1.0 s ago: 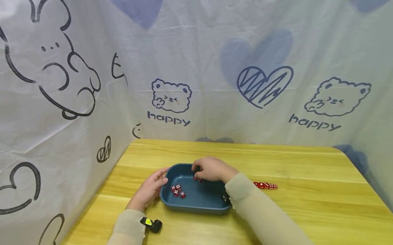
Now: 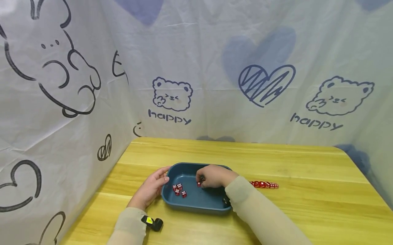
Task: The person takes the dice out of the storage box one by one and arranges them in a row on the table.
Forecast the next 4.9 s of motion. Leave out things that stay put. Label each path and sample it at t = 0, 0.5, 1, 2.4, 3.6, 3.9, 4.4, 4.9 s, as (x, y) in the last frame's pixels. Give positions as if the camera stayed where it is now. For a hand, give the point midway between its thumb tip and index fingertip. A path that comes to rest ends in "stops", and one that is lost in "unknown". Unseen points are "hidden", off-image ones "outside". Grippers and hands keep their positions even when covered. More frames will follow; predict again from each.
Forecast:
red die with white pips: (199, 184) (197, 182) (193, 176) (233, 172) (282, 180) (283, 184) stops
right hand: (199, 181) (195, 180) (192, 175) (229, 170) (275, 176) (275, 181) stops

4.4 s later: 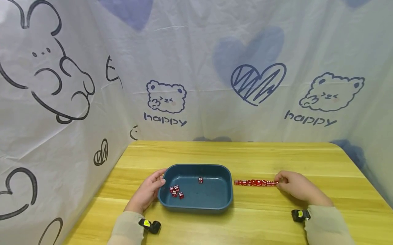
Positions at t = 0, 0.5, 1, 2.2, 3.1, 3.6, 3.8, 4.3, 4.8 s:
right hand: (270, 180) (269, 180) (267, 174) (231, 172) (204, 169) (195, 168) (193, 169) (194, 174) (198, 178)

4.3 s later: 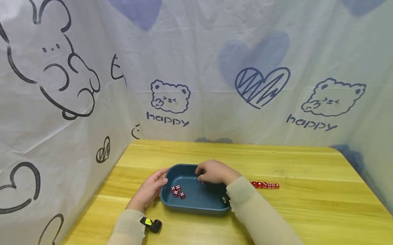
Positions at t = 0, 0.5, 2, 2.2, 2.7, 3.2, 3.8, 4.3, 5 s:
red die with white pips: (202, 182) (202, 180) (195, 168) (196, 167) (209, 166) (221, 166) (243, 171) (262, 175) (283, 182)
right hand: (195, 175) (200, 179) (193, 166) (195, 166) (205, 165) (217, 165) (238, 170) (256, 172) (275, 180)

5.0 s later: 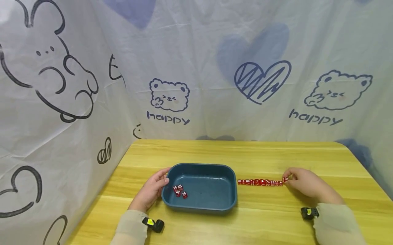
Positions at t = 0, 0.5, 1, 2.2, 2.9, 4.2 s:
right hand: (278, 177) (276, 180) (275, 178) (235, 173) (220, 168) (195, 161)

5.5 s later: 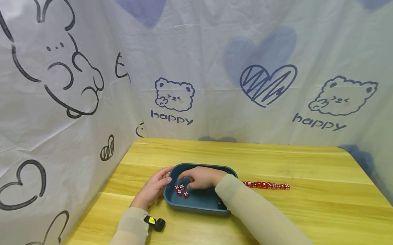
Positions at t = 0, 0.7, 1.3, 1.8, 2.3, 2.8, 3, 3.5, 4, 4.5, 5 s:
red die with white pips: (182, 187) (185, 192) (185, 191) (183, 182) (185, 171) (201, 167) (207, 166) (225, 166) (245, 168) (273, 173) (287, 180)
right hand: (182, 181) (185, 189) (185, 189) (182, 180) (184, 170) (198, 165) (204, 165) (222, 165) (240, 166) (266, 169) (279, 177)

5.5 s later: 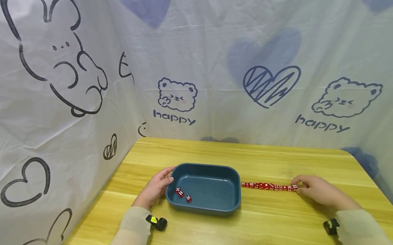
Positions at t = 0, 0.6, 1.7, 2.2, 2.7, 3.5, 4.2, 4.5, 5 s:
right hand: (286, 183) (283, 184) (252, 179) (239, 180) (223, 179) (201, 174) (189, 186) (188, 193) (189, 197)

